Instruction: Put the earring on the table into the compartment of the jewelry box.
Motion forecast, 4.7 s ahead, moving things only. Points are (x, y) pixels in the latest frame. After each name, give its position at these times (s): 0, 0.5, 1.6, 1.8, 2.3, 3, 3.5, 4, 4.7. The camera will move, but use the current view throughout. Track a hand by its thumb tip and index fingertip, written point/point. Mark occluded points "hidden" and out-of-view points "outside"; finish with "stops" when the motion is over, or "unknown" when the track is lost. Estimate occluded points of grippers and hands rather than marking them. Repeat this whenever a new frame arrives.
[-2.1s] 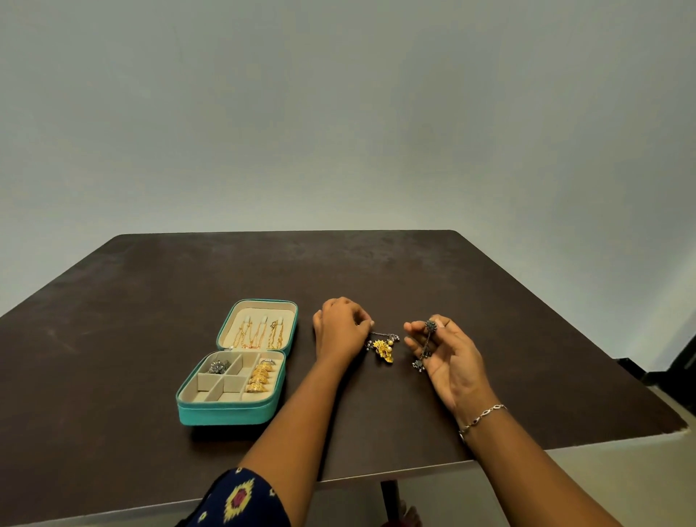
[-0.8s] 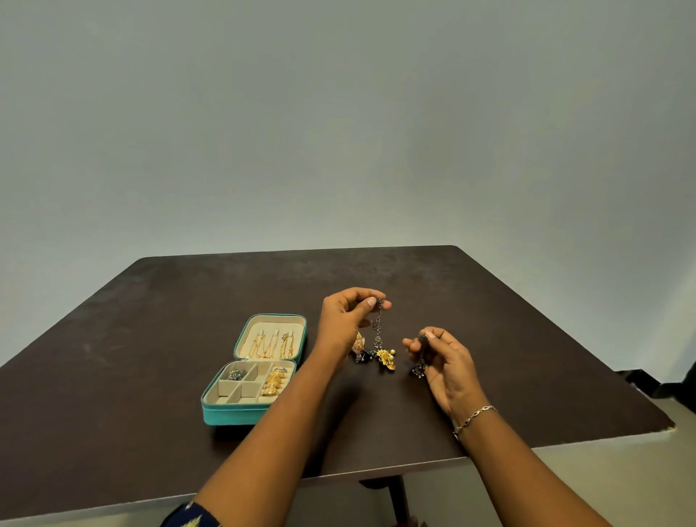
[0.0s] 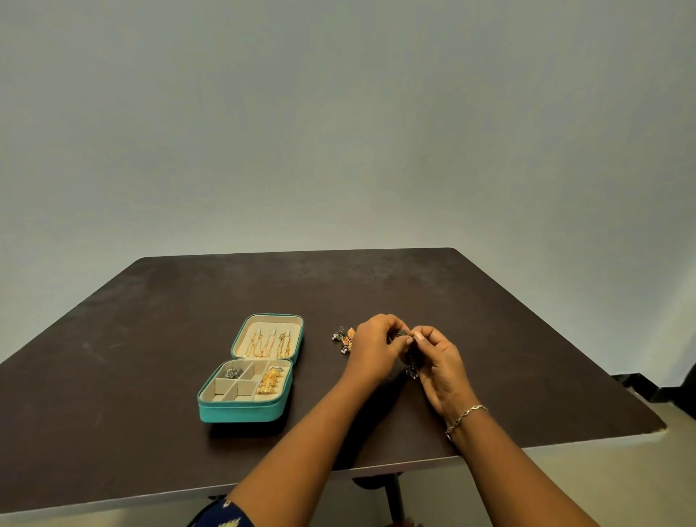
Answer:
dark silver dangling earring: (413, 360) (396, 359) (367, 323) (355, 331) (326, 345) (277, 333) (234, 329) (238, 343) (243, 378)
dark silver dangling earring: (406, 350) (387, 355) (310, 317) (282, 314) (228, 334) (197, 326) (184, 326) (178, 331) (199, 349)
left hand: (408, 334)/(406, 332) (394, 331)/(394, 332) (317, 282)/(328, 278) (290, 281)/(301, 279) (235, 294)/(252, 297) (200, 293)/(210, 294) (185, 286)/(198, 289) (182, 295)/(197, 297) (205, 312)/(216, 313)
right hand: (412, 334)/(409, 334) (397, 341)/(396, 335) (373, 294)/(366, 290) (361, 299)/(355, 297) (336, 318)/(327, 316) (289, 305)/(282, 302) (248, 294)/(240, 293) (249, 316)/(241, 314) (253, 357)/(243, 355)

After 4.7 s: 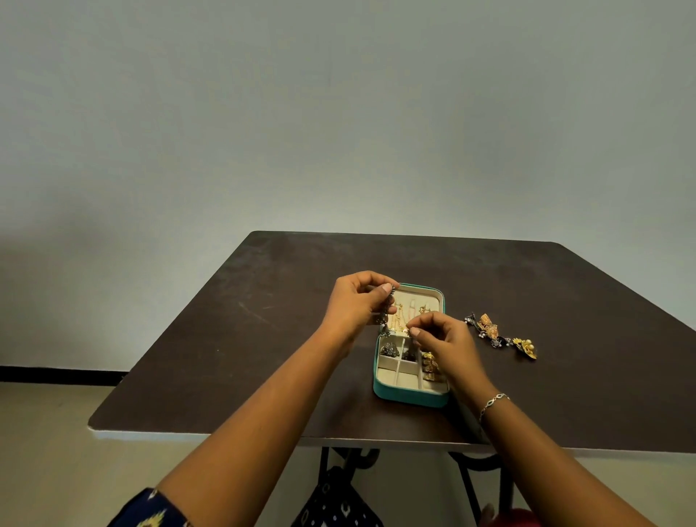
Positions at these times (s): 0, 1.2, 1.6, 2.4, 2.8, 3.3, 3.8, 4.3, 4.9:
dark silver dangling earring: (385, 318) (407, 347) (410, 355) stops
gold and green bell earring: (527, 349) (527, 349) (527, 349) (527, 349) (521, 342) (538, 339) (544, 343) (551, 344) (524, 348)
gold and green bell earring: (521, 344) (521, 344) (521, 344) (521, 344) (521, 344) (528, 348) (532, 348) (541, 343) (511, 327)
left hand: (388, 285)/(399, 287) (406, 329)/(410, 324) (399, 323)/(407, 324) (505, 338)/(509, 339) (499, 333)/(510, 326) (520, 338)/(526, 323) (530, 336)/(532, 336) (547, 345)/(542, 330) (504, 327)/(513, 317)
right hand: (412, 331)/(407, 328) (437, 349)/(416, 324) (441, 340)/(428, 317) (538, 358)/(535, 344) (521, 348)/(518, 338) (538, 341)/(537, 326) (543, 340)/(539, 332) (541, 343)/(543, 331) (518, 358)/(513, 341)

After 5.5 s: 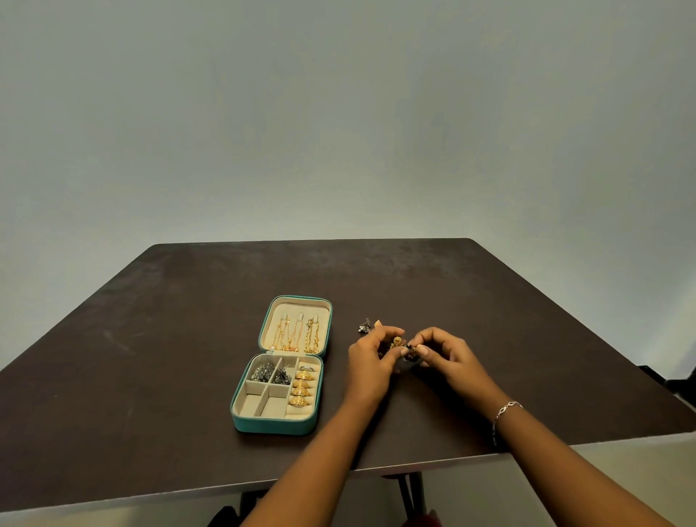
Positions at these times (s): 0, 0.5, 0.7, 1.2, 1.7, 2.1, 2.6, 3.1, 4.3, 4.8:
gold and green bell earring: (412, 354) (411, 358) (411, 356) (359, 364) (275, 388) (268, 404) stops
gold and green bell earring: (397, 344) (397, 353) (392, 350) (326, 365) (237, 384) (247, 380) (248, 384) (269, 392) (273, 399) (273, 399)
left hand: (403, 347)/(405, 333) (404, 352)/(406, 344) (395, 351)/(402, 342) (325, 325)/(333, 316) (241, 371)/(243, 362) (245, 375)/(253, 358) (251, 378)/(249, 358) (231, 376)/(242, 359) (344, 392)/(352, 375) (373, 344)/(377, 333)
right hand: (416, 348)/(410, 351) (412, 351)/(407, 347) (417, 351)/(409, 347) (363, 358)/(356, 351) (284, 384)/(271, 379) (271, 390)/(266, 390) (251, 368)/(247, 362) (269, 375)/(266, 373) (407, 351)/(409, 350) (392, 340)/(393, 326)

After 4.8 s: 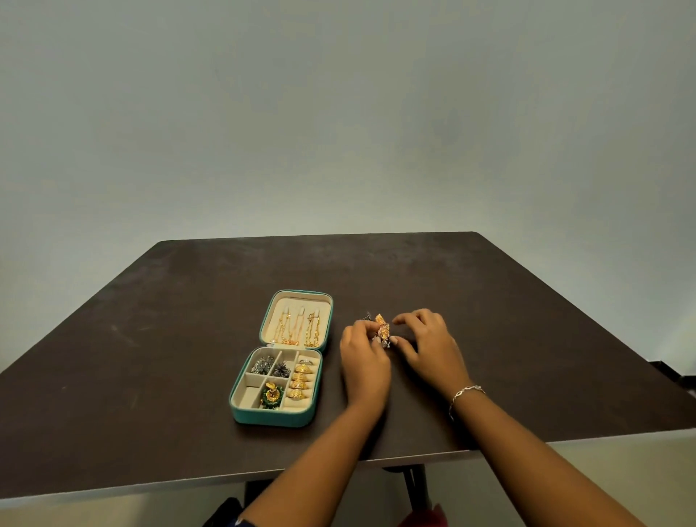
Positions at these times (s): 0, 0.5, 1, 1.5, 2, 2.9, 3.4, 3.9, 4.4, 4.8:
rose-gold bell earring: (384, 331) (384, 331) (388, 334) (390, 332) (409, 323) (414, 316) (404, 318) (406, 319) (424, 328) (425, 349)
rose-gold bell earring: (380, 319) (380, 319) (380, 319) (380, 319) (382, 325) (386, 326) (399, 324) (399, 328) (393, 331) (394, 345)
left hand: (374, 339)/(378, 328) (370, 332)/(373, 319) (366, 331)/(377, 318) (367, 327)/(375, 316) (370, 324)/(375, 315) (379, 318)/(389, 314) (394, 317)/(400, 305) (398, 317)/(408, 310) (392, 320)/(399, 312) (391, 339)/(392, 324)
right hand: (393, 334)/(394, 321) (413, 329)/(395, 328) (396, 336)/(387, 328) (399, 325)/(399, 330) (413, 315)/(416, 312) (413, 321)/(413, 312) (402, 325)/(399, 315) (400, 323)/(404, 317) (432, 329)/(426, 320) (428, 338)/(426, 331)

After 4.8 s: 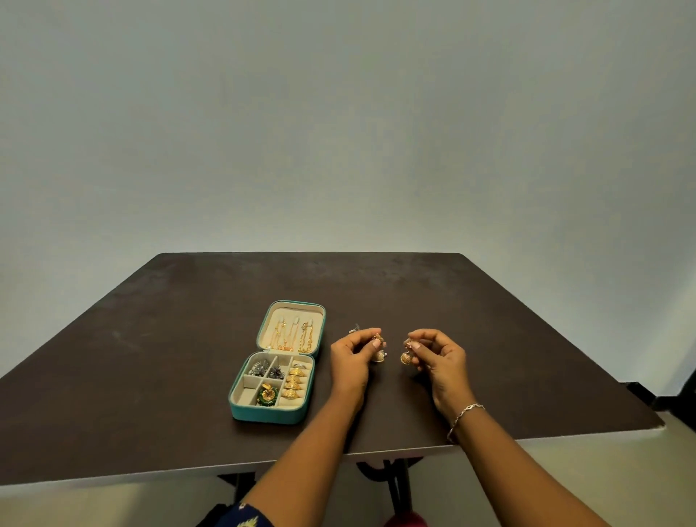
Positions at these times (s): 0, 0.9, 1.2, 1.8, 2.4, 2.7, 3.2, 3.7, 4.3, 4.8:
rose-gold bell earring: (407, 353) (352, 356) (296, 364) (253, 385) (259, 392) stops
rose-gold bell earring: (380, 351) (248, 346) (211, 360) (217, 367) (230, 370) (246, 363) (257, 373) (261, 383) stops
left hand: (377, 346)/(379, 332) (243, 342)/(248, 326) (203, 358)/(209, 342) (207, 369)/(215, 356) (216, 370)/(225, 353) (236, 364)/(233, 346) (249, 378)/(248, 358) (245, 371)/(250, 364) (247, 377)/(248, 374) (245, 375)/(240, 379)
right hand: (410, 345)/(409, 338) (349, 342)/(341, 337) (291, 352)/(283, 346) (243, 369)/(235, 367) (249, 375)/(244, 373) (239, 364)/(225, 344) (256, 368)/(251, 367) (267, 379)/(254, 381) (249, 386)/(245, 384) (259, 365)/(260, 370)

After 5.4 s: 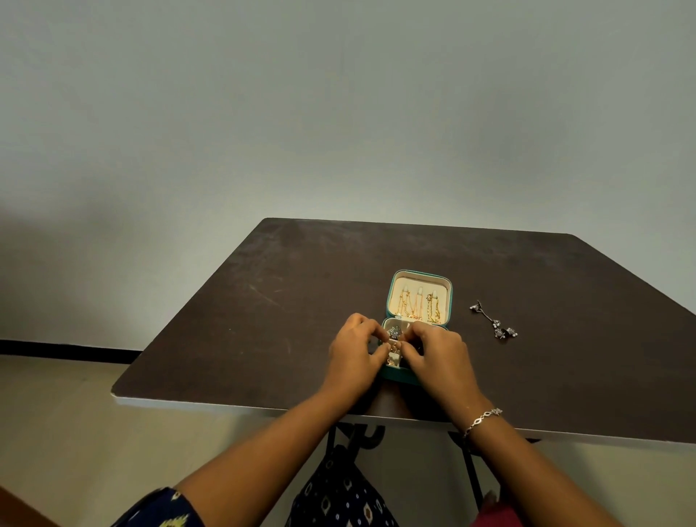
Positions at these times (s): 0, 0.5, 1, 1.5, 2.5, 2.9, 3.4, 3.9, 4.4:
silver chain earring with bells: (506, 334) (506, 334) (506, 334) (506, 334) (506, 334) (514, 339) (517, 345) (516, 344) (502, 345)
left hand: (389, 341)/(388, 335) (371, 337)/(386, 338) (378, 341)/(393, 330) (498, 406)/(513, 384) (485, 330)/(491, 315) (508, 333)/(510, 329) (507, 326)/(520, 324) (519, 327)/(530, 320) (490, 324)/(505, 318)
right hand: (402, 336)/(401, 341) (402, 347)/(394, 342) (440, 343)/(432, 338) (525, 355)/(526, 354) (509, 327)/(507, 329) (512, 329)/(513, 336) (512, 334)/(507, 325) (515, 327)/(514, 331) (507, 303)/(496, 300)

